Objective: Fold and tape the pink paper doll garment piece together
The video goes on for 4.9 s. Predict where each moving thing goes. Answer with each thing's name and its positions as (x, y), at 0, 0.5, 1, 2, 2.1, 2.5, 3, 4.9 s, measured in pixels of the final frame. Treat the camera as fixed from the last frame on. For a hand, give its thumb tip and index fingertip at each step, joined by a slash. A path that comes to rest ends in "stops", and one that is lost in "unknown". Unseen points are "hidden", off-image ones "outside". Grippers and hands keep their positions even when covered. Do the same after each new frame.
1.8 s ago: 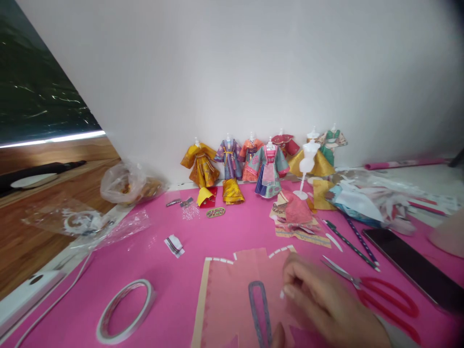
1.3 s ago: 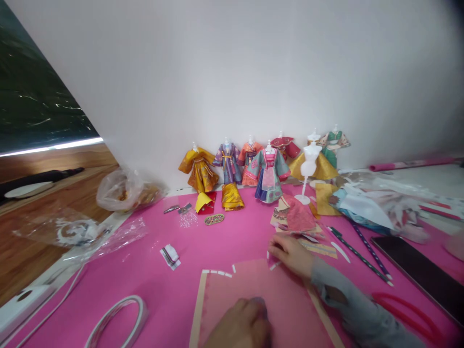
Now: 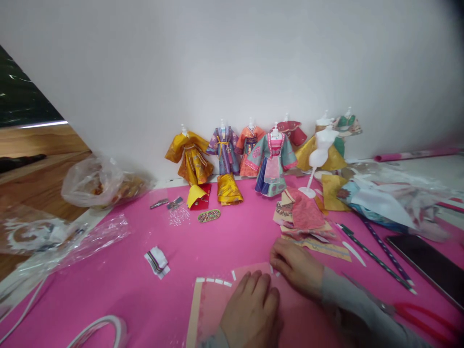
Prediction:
left hand: (277, 318)/(277, 294) (276, 320)/(277, 293) (279, 320)/(278, 294) (280, 322)/(279, 295) (280, 322)/(279, 294) (279, 320)/(278, 293) (280, 320)/(278, 292) (291, 343)/(288, 295)

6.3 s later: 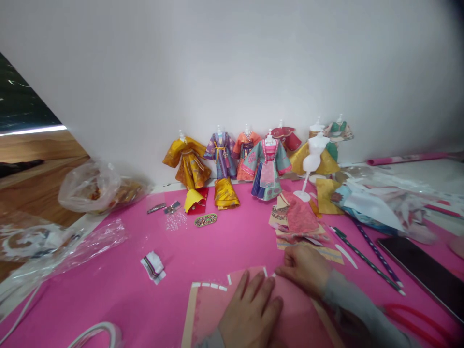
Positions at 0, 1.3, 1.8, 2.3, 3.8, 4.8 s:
pink paper doll garment piece: (257, 320) (255, 331) (256, 329) (254, 328) (253, 326) (256, 335)
white tape roll: (91, 343) (91, 343) (91, 343) outside (97, 289) (97, 289)
left hand: outside/(281, 299) (199, 281)/(195, 281) (201, 289)/(196, 287) outside (203, 286)/(197, 287) (204, 302)/(218, 291)
right hand: (280, 267)/(291, 273) (278, 258)/(291, 271) (281, 255)/(290, 268) (281, 256)/(290, 267) (289, 256)/(297, 269) (271, 276)/(269, 282)

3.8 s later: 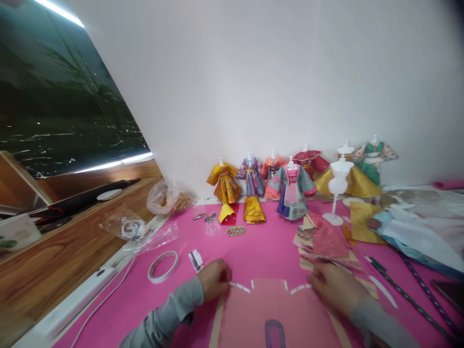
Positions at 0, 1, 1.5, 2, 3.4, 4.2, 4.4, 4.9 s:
pink paper doll garment piece: (273, 329) (273, 329) (281, 322) (280, 317) (276, 330) (272, 334) stops
left hand: (232, 283)/(228, 282) (232, 290)/(244, 285) (279, 301)/(274, 290) (265, 292)/(268, 306) (254, 283)/(250, 293) (232, 278)/(225, 281) (233, 285)/(224, 282) (247, 293)/(255, 288)
right hand: (312, 274)/(320, 289) (289, 284)/(288, 291) (279, 317)/(270, 304) (278, 304)/(281, 311) (277, 284)/(271, 281) (299, 272)/(294, 272) (308, 273)/(302, 271) (306, 275)/(302, 275)

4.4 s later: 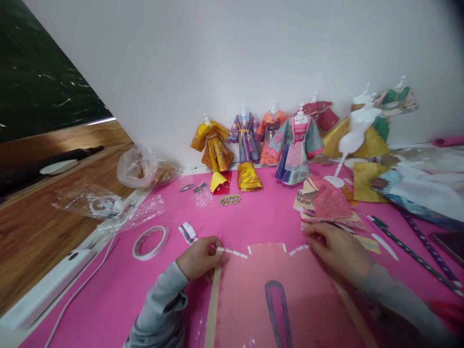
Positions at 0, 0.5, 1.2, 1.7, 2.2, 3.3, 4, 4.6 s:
pink paper doll garment piece: (276, 300) (276, 299) (276, 299) (275, 293) (277, 290) (276, 286) stops
left hand: (230, 258)/(220, 254) (248, 265)/(255, 258) (266, 299)/(270, 274) (262, 298)/(273, 268) (270, 304)/(274, 266) (275, 315)/(275, 305) (280, 327)/(282, 278) (283, 337)/(275, 291)
right hand: (310, 237)/(303, 236) (308, 239)/(303, 239) (304, 243)/(303, 246) (300, 286)/(284, 257) (303, 279)/(285, 253) (298, 290)/(283, 276) (296, 312)/(277, 263) (283, 307)/(276, 247)

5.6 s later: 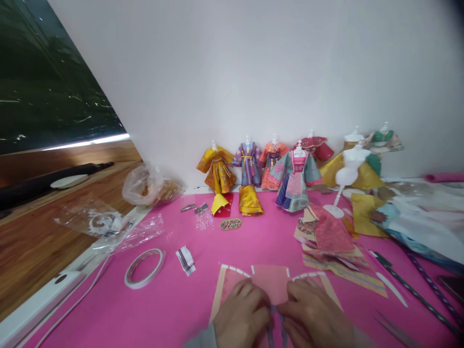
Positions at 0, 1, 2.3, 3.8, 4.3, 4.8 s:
pink paper doll garment piece: (275, 315) (268, 316) outside hidden (278, 333) (278, 333)
left hand: (274, 327)/(272, 324) outside (243, 284)/(243, 299) unknown
right hand: (286, 319)/(283, 323) (292, 304)/(281, 306) (297, 280)/(290, 287) unknown

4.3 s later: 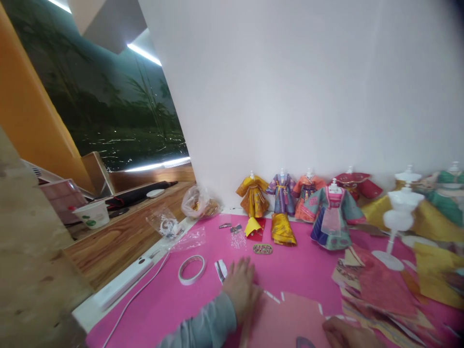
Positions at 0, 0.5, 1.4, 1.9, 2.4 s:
left hand: (262, 291)/(256, 267) (250, 277)/(246, 262) (249, 274)/(245, 261) (249, 277)/(244, 263) (248, 277)/(242, 265)

